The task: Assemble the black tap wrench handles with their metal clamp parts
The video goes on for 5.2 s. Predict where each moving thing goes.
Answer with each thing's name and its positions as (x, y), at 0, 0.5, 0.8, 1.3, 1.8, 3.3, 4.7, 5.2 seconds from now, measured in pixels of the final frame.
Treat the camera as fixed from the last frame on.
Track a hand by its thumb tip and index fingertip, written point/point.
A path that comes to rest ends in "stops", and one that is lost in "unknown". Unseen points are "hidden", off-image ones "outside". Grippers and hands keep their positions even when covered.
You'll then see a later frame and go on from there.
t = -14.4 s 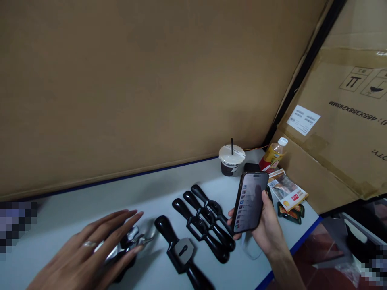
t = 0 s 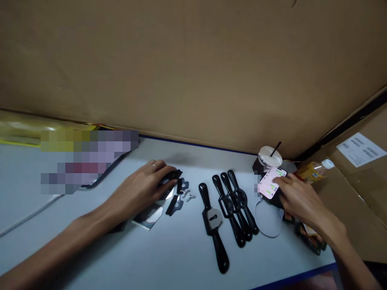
smartphone with wrist strap: (272, 184) (275, 177) (275, 180) (284, 185) (287, 191) stops
black metal clamp cap: (175, 205) (175, 205) (175, 205) (175, 205) (175, 205) (171, 206) (198, 232) (200, 230)
left hand: (175, 178)/(175, 174) (174, 179)/(177, 174) (174, 178)/(177, 174) (174, 179)/(176, 175) (170, 175)/(174, 170) (171, 205)/(157, 214) unknown
right hand: (284, 195)/(273, 189) (262, 195)/(257, 189) (257, 194)/(256, 191) (271, 207)/(272, 197) (283, 201)/(288, 203) (222, 252)/(223, 253) (201, 246)/(204, 247) (206, 238)/(204, 236)

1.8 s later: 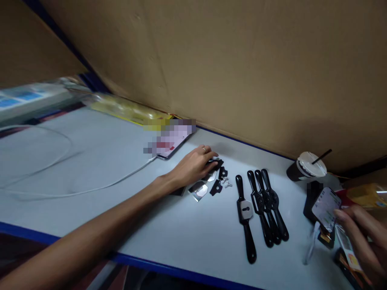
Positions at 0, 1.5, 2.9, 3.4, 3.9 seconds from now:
black metal clamp cap: (216, 188) (213, 188) (232, 216) (235, 215) (255, 212)
left hand: (217, 162)/(218, 159) (214, 187)/(203, 191) unknown
right hand: (329, 216)/(333, 221) (252, 243)/(251, 245) (235, 229)/(236, 232) (240, 224)/(237, 222) (263, 220)/(258, 229)

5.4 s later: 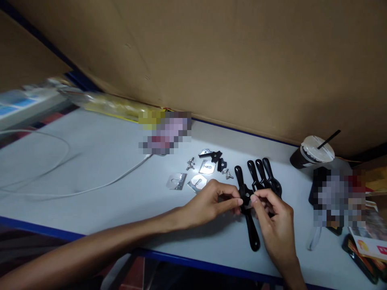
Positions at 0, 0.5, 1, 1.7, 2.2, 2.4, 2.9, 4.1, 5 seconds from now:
small silver thumb screw: (229, 175) (229, 175) (229, 175) (229, 175) (236, 189) (241, 194) hidden hidden (243, 200)
left hand: (244, 201)/(239, 213) (240, 199)/(244, 201) (225, 170)/(226, 176) (223, 170)/(221, 174) (233, 185)/(230, 190) (239, 192)/(235, 199) (243, 198)/(238, 202) (240, 201)/(238, 204) (242, 198)/(245, 199)
right hand: (255, 196)/(252, 204) (252, 200)/(250, 211) (256, 198)/(254, 209) (264, 214)/(264, 229) (257, 227)/(256, 229) (258, 221)/(258, 215) (249, 229)/(252, 217) (251, 224)/(252, 213) (252, 221)/(250, 211)

